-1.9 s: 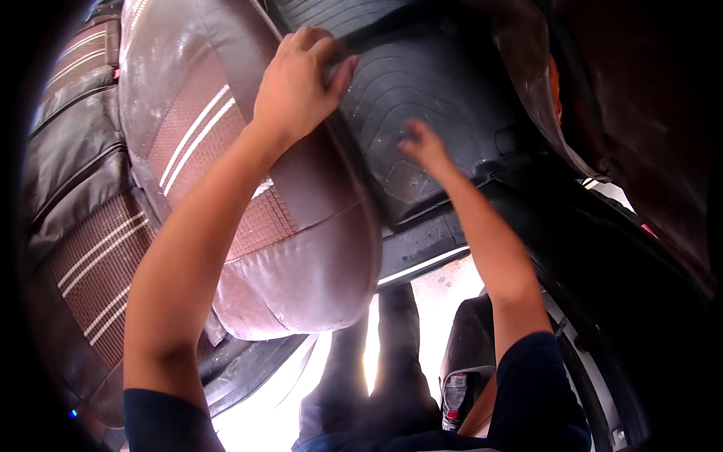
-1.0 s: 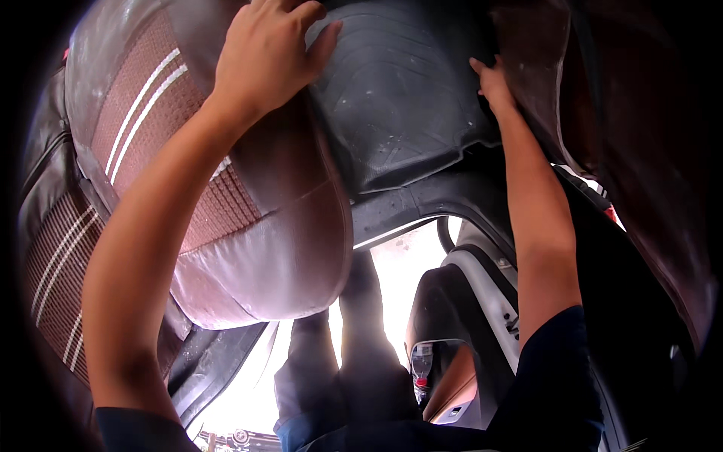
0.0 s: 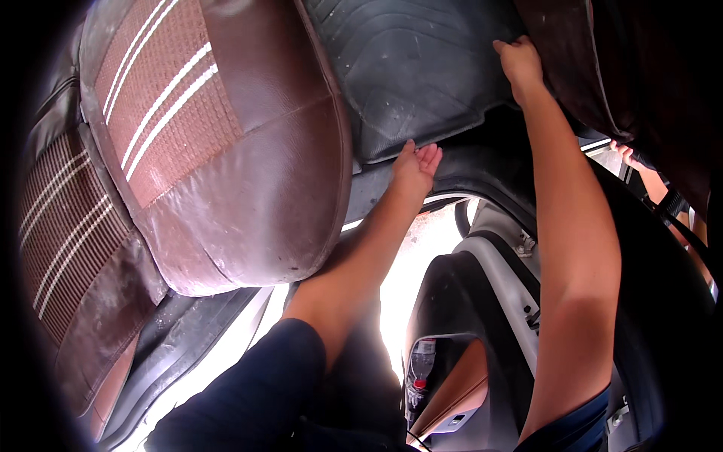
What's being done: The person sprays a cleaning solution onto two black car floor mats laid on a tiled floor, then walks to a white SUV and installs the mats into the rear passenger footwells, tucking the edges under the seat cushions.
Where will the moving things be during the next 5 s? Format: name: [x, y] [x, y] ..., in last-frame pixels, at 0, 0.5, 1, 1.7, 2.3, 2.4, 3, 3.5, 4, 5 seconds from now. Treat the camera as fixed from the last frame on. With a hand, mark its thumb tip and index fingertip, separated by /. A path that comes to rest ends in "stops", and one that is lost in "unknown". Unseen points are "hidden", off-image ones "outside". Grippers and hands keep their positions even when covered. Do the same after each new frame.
black rubber car floor mat: [412, 66] [417, 71] [424, 70] [418, 67] [425, 71] [429, 74] [426, 61] [414, 58] [424, 72] [432, 80]
left hand: [411, 139]/[417, 146] [408, 142]/[421, 160] [365, 148]/[371, 170] [385, 139]/[400, 144] [411, 140]/[416, 144] [411, 141]/[414, 147] [412, 142]/[425, 156] [408, 141]/[423, 155] [412, 144]/[429, 155] [341, 216]/[324, 202]
right hand: [495, 42]/[511, 39] [437, 134]/[438, 147] [445, 118]/[444, 129] [441, 130]/[434, 145] [430, 129]/[437, 136] [428, 132]/[433, 142] [345, 141]/[350, 98] [345, 138]/[352, 101] [352, 136]/[360, 107] [355, 141]/[348, 121]

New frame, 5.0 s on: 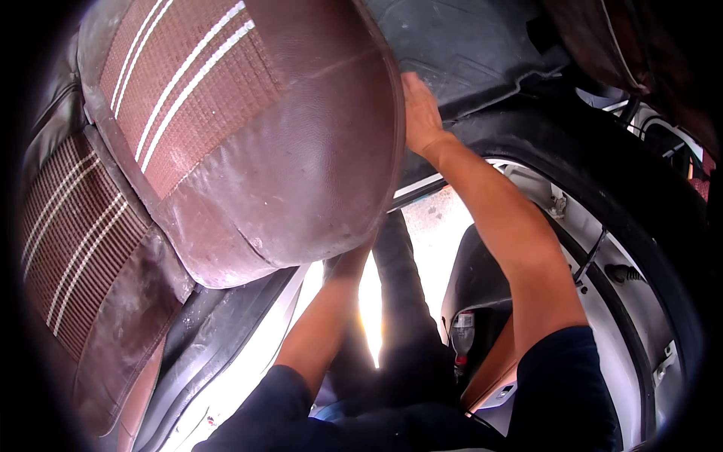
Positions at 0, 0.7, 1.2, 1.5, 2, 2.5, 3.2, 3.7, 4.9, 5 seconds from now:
black rubber car floor mat: [458, 47] [458, 45] [445, 39] [455, 39] outside outside outside outside outside outside
left hand: [372, 190]/[353, 178] [381, 189]/[351, 174] [395, 198]/[368, 179] [421, 227]/[404, 196] [437, 207]/[419, 157] [427, 180]/[399, 143] [414, 153]/[412, 139] [434, 149]/[430, 146] [470, 182]/[447, 188] [466, 182]/[439, 190]
right hand: [386, 109]/[379, 89] [406, 123]/[399, 121] [397, 126]/[395, 119] [430, 119]/[423, 113] [458, 102]/[451, 98] [412, 115]/[426, 123] [415, 124]/[424, 131] [434, 126]/[438, 126] [441, 133]/[440, 140] [441, 135]/[440, 140]

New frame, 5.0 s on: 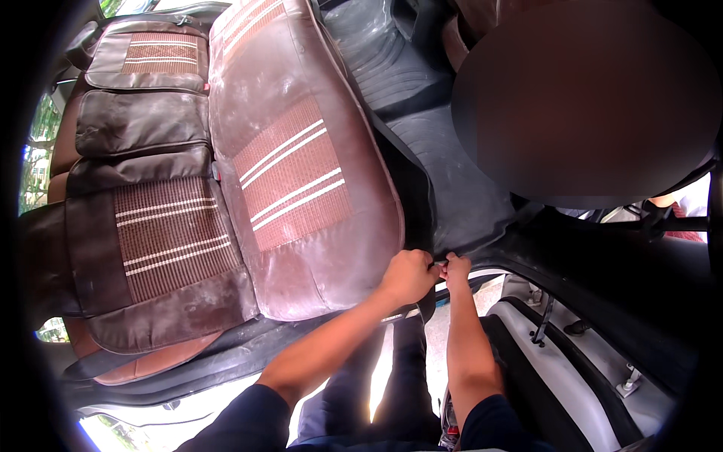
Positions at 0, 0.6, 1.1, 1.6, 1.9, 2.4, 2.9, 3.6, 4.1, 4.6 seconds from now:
black rubber car floor mat: [416, 122] [416, 126] [419, 128] [404, 122] [414, 121] [398, 121] [405, 124] [396, 125] [382, 119] [407, 111]
left hand: [438, 267]/[425, 273] [398, 283]/[390, 287] [408, 283]/[403, 283] [408, 287]/[402, 290] [406, 288]/[402, 291] [406, 294]/[402, 297] [413, 291]/[410, 292] [435, 275]/[427, 237] [397, 259]/[393, 243] [397, 259]/[394, 243]
right hand: [448, 253]/[448, 257] [480, 228]/[486, 224] [452, 249]/[475, 229] [435, 259]/[454, 237] [495, 224]/[491, 212] [428, 239]/[434, 233] [437, 246]/[448, 237] [437, 267]/[443, 257] [449, 171]/[442, 135] [455, 84]/[475, 88]

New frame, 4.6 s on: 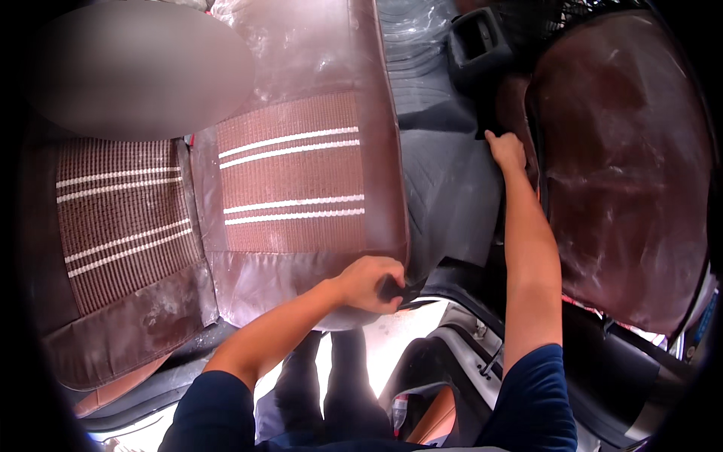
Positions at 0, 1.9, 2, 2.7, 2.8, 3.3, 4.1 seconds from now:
black rubber car floor mat: [443, 147] [445, 187] [446, 192] [461, 189] [462, 173] [453, 199] [438, 236]
left hand: [397, 299]/[399, 285] [415, 372]/[414, 338] [392, 354]/[381, 326] [385, 327]/[371, 307] [382, 314]/[370, 303] [374, 306]/[361, 297] [370, 382]/[361, 377]
right hand: [489, 132]/[501, 142] [489, 158]/[495, 144] [494, 167]/[502, 148] [496, 298]/[528, 296] [476, 311]/[511, 306] [461, 325]/[469, 314] [393, 410]/[415, 406]

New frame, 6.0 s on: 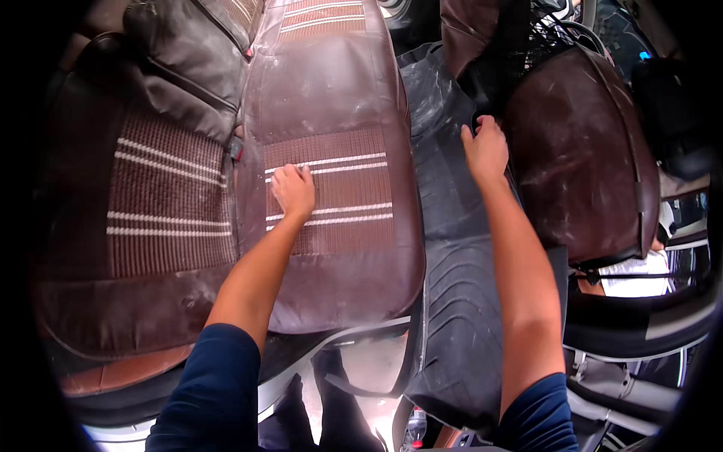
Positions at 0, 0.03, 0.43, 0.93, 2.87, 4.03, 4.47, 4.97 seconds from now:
black rubber car floor mat: [454, 232] [462, 227] [446, 159] [446, 159] [472, 273] [467, 308] [472, 284] [445, 362]
left hand: [306, 171]/[296, 177] [305, 167]/[295, 173] [304, 181]/[297, 186] [305, 180]/[297, 186] [396, 394]/[377, 376] [387, 422]/[371, 413] [399, 413]/[384, 409] [371, 444]/[357, 438]
right hand: [473, 124]/[487, 118] [476, 111]/[490, 105] [463, 69]/[482, 57] [467, 60]/[472, 54] [463, 405]/[488, 394] [449, 448]/[477, 437] [451, 449]/[481, 442] outside

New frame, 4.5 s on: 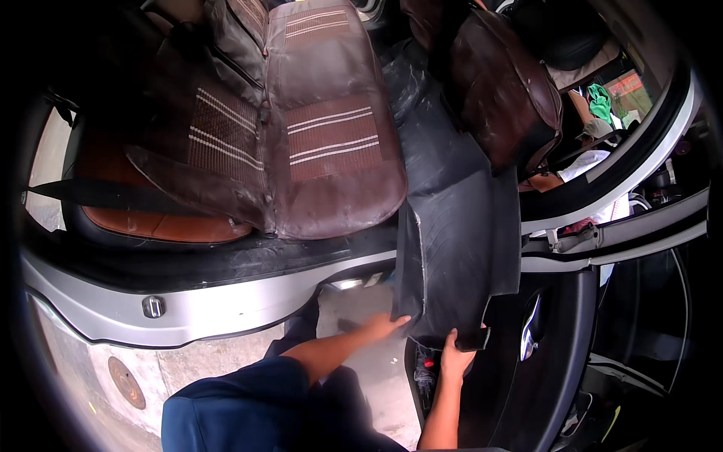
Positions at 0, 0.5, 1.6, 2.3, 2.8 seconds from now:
black rubber car floor mat: [450, 198] [436, 238] [366, 413] [286, 436] [203, 435]
left hand: [407, 319]/[394, 325] [384, 352]/[371, 351] outside/[277, 449] outside outside
right hand: [458, 335]/[484, 322] [423, 389]/[445, 376] outside outside outside

